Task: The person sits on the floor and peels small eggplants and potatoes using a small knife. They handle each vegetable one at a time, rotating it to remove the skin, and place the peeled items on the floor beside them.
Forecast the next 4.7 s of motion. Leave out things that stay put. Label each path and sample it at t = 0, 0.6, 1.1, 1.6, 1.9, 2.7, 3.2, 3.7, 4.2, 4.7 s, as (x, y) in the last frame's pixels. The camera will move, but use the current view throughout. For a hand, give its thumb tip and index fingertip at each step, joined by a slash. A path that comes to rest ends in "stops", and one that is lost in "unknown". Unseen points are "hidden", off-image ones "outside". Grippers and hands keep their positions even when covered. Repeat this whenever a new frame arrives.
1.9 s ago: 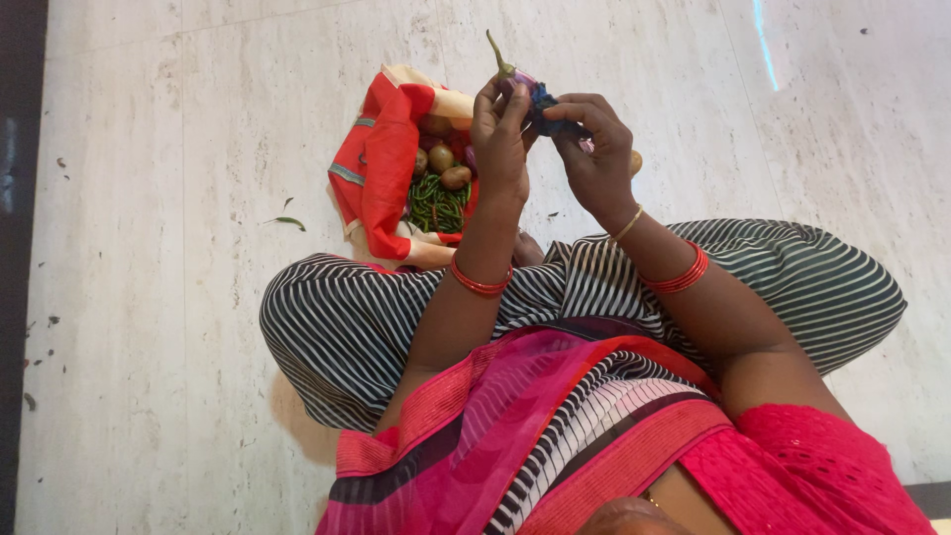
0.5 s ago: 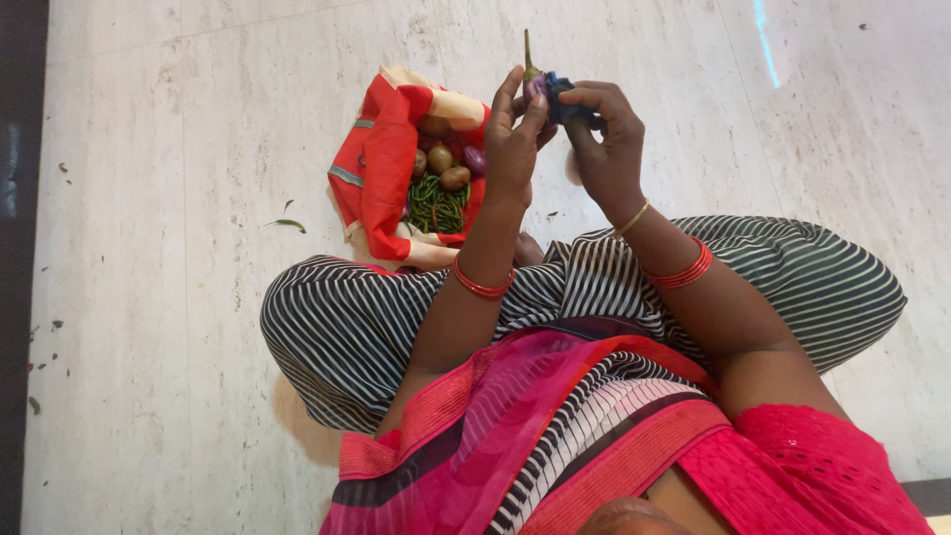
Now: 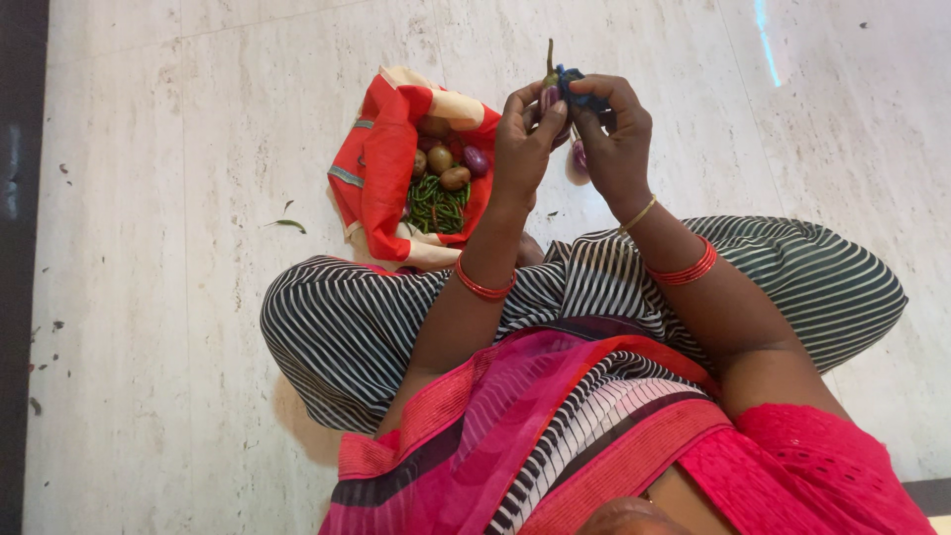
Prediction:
small slender purple eggplant: (550, 100) (520, 91) (568, 108) (542, 99) (515, 91) (543, 102) (532, 102) (545, 106) stops
crumpled blue cloth: (578, 92) (553, 109) (590, 85) (570, 96) (552, 108) (574, 99) (565, 121) (580, 106) stops
left hand: (559, 102)/(549, 83) (525, 93)/(515, 74) (568, 113)/(566, 84) (543, 101)/(533, 77) (521, 92)/(504, 72) (535, 106)/(530, 83) (531, 102)/(530, 80) (545, 111)/(545, 86) stops
right hand: (575, 105)/(574, 89) (555, 124)/(550, 108) (591, 99)/(589, 82) (555, 117)/(563, 94) (549, 126)/(551, 111) (572, 111)/(573, 99) (566, 132)/(565, 123) (577, 108)/(577, 97) stops

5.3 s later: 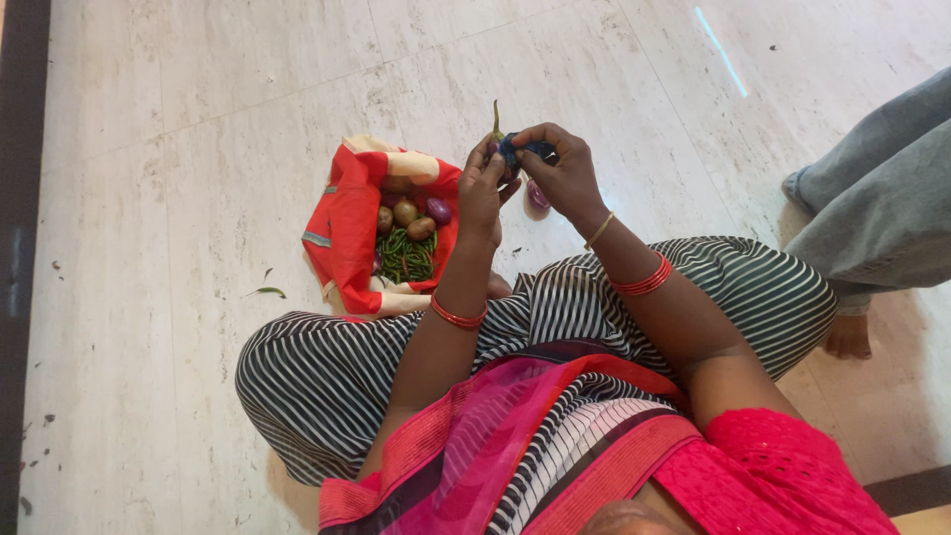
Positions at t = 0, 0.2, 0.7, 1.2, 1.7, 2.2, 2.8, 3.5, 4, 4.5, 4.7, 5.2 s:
small slender purple eggplant: (496, 153) (496, 153) (490, 153) (480, 156) (503, 155) (530, 151) (524, 162) (523, 165) (545, 150) hidden hidden hidden
crumpled blue cloth: (522, 150) (521, 150) (517, 150) (510, 162) (522, 149) (550, 146) (542, 158) (541, 160) (561, 144) (543, 166) (537, 173) (524, 189)
left hand: (498, 156)/(496, 136) (498, 156)/(496, 136) (493, 153)/(492, 137) (477, 152)/(471, 144) (500, 156)/(502, 135) (482, 292)/(491, 288) outside (436, 520)/outside (438, 510)/(451, 512) (316, 208)/(299, 195) (369, 156)/(368, 144) (404, 170)/(405, 164)
right hand: (520, 152)/(518, 144) (521, 153)/(518, 143) (518, 157)/(516, 147) (507, 169)/(507, 156) (509, 172)/(508, 130) (515, 163)/(531, 124) (509, 179)/(524, 140) (509, 180)/(523, 141) (530, 161)/(547, 130) (515, 211)/(520, 192) (517, 220)/(526, 197) (528, 193)/(529, 184)

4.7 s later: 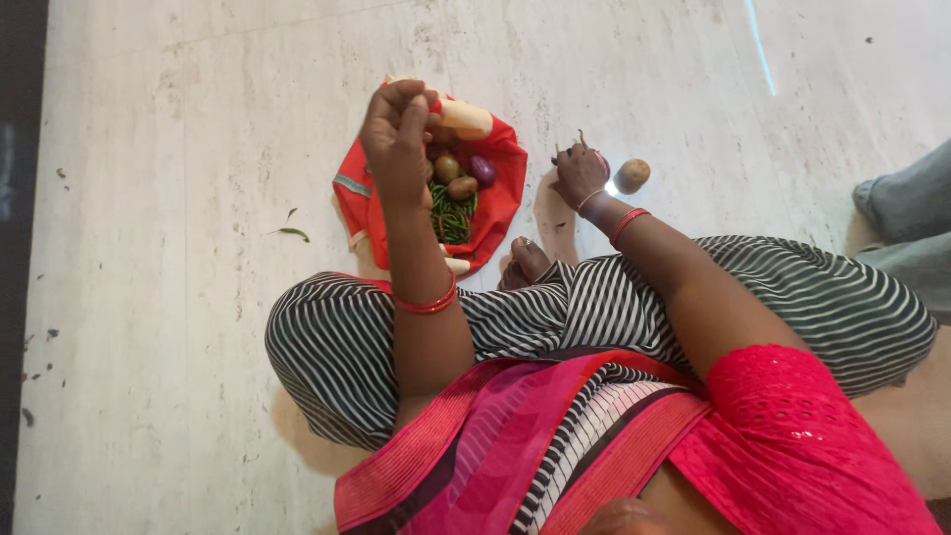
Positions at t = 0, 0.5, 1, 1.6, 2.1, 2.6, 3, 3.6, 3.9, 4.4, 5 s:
plump purple eggplant: (483, 171) (483, 171) hidden hidden (572, 142) (571, 154) (579, 167) (543, 141) (545, 144) (574, 160) (537, 142)
crumpled blue cloth: (582, 140) (564, 156) (476, 151) (505, 152) (612, 123) (604, 141) (613, 151) (578, 167) (586, 159) (605, 142) (574, 166)
left hand: (418, 100)/(417, 87) (446, 121)/(447, 114) (424, 127)/(422, 121) (434, 124)/(434, 112) (534, 116)/(535, 115) (557, 128)/(574, 134) (583, 147)/(586, 138) (533, 121)/(538, 123) (540, 126)/(539, 120) (568, 139)/(568, 128) (544, 129)/(525, 115)
right hand: (551, 188)/(564, 165) (567, 160)/(569, 151) (472, 177)/(462, 156) (485, 184)/(493, 163) (585, 162)/(584, 127) (585, 164)/(582, 133) (604, 154)/(601, 127) (581, 175)/(570, 157) (584, 167)/(578, 162) (606, 168)/(593, 127) (577, 178)/(565, 156)

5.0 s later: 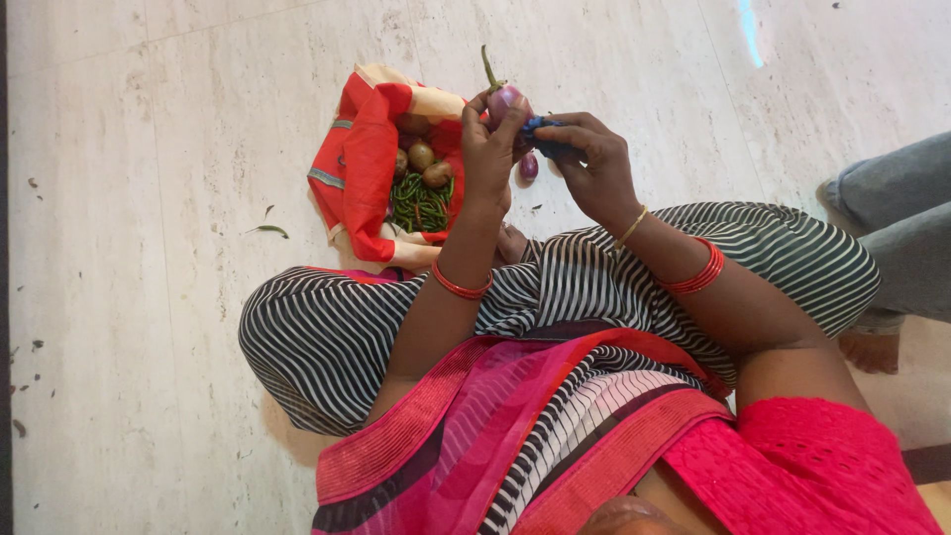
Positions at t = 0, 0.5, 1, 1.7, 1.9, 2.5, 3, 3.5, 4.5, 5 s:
plump purple eggplant: (510, 116) (561, 138) (531, 119) (531, 119) (543, 129) (514, 113) (519, 111) (552, 127) (524, 115) (514, 112)
crumpled blue cloth: (548, 138) (595, 105) (569, 122) (566, 125) (578, 114) (555, 134) (559, 129) (585, 113) (565, 127) (554, 138)
left hand: (517, 103)/(498, 90) (575, 140)/(566, 105) (535, 110)/(521, 91) (526, 108)/(522, 97) (561, 128)/(547, 99) (527, 105)/(514, 91) (529, 107)/(505, 98) (562, 132)/(548, 107) (535, 110)/(525, 96) (518, 104)/(501, 94)
right hand: (553, 151)/(538, 129) (587, 119)/(583, 96) (570, 137)/(560, 113) (570, 140)/(558, 116) (577, 132)/(569, 107) (560, 149)/(547, 125) (563, 144)/(552, 121) (585, 128)/(576, 101) (567, 141)/(556, 117) (559, 155)/(543, 128)

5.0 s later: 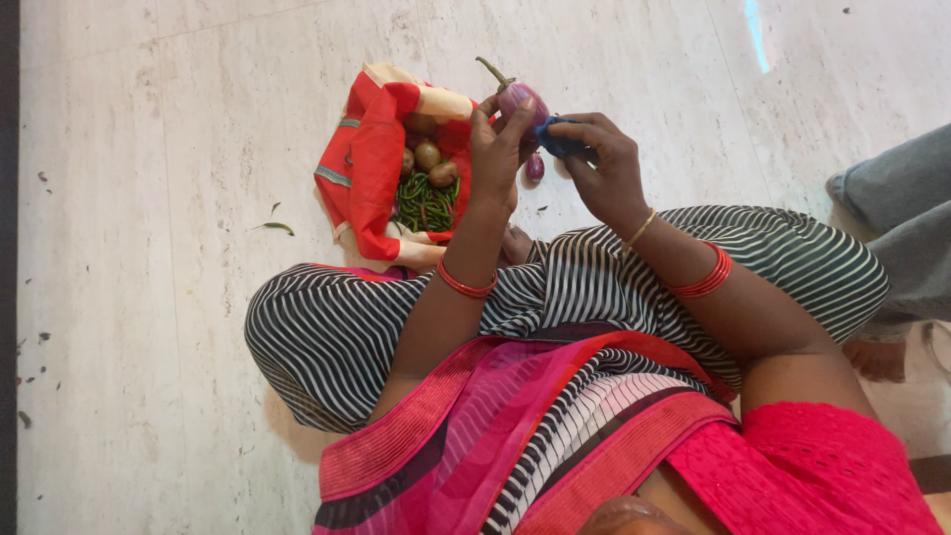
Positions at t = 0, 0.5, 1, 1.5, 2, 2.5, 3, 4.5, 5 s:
plump purple eggplant: (522, 111) (557, 128) (562, 144) (517, 118) (531, 118) (561, 136) (523, 119) (525, 114) (559, 137)
crumpled blue cloth: (562, 138) (590, 116) (588, 113) (557, 135) (568, 130) (592, 112) (566, 129) (565, 137) (590, 115)
left hand: (525, 103)/(508, 94) (559, 124)/(557, 102) (583, 144)/(579, 126) (518, 103)/(508, 97) (538, 107)/(524, 96) (568, 134)/(565, 107) (518, 105)/(513, 94) (528, 107)/(524, 96) (572, 136)/(556, 111)
right hand: (566, 154)/(551, 127) (588, 131)/(582, 104) (595, 133)/(582, 103) (563, 154)/(551, 130) (573, 147)/(561, 121) (594, 130)/(586, 102) (569, 145)/(559, 124) (569, 152)/(554, 127) (586, 131)/(580, 106)

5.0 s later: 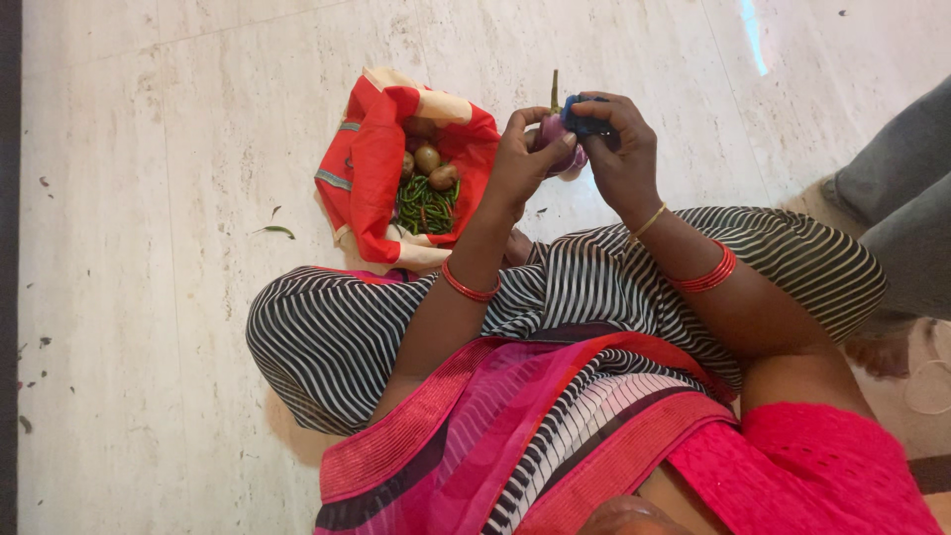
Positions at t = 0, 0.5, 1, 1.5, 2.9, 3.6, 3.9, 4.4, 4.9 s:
plump purple eggplant: (556, 140) (516, 113) (541, 118) (553, 138) (543, 128) (543, 131) (555, 143) (522, 116) (546, 128)
crumpled blue cloth: (587, 117) (556, 137) (572, 126) (584, 117) (574, 117) (571, 123) (584, 115) (556, 129) (573, 118)
left hand: (569, 138)/(553, 113) (514, 105)/(503, 90) (528, 113)/(531, 98) (574, 144)/(560, 110) (553, 120)/(547, 101) (538, 116)/(539, 107) (574, 145)/(568, 118) (526, 105)/(512, 90) (537, 112)/(547, 107)
right hand: (582, 133)/(576, 108) (556, 150)/(549, 136) (570, 134)/(567, 117) (582, 124)/(579, 109) (571, 131)/(569, 115) (570, 135)/(566, 119) (582, 124)/(579, 109) (559, 142)/(557, 124) (574, 127)/(573, 110)

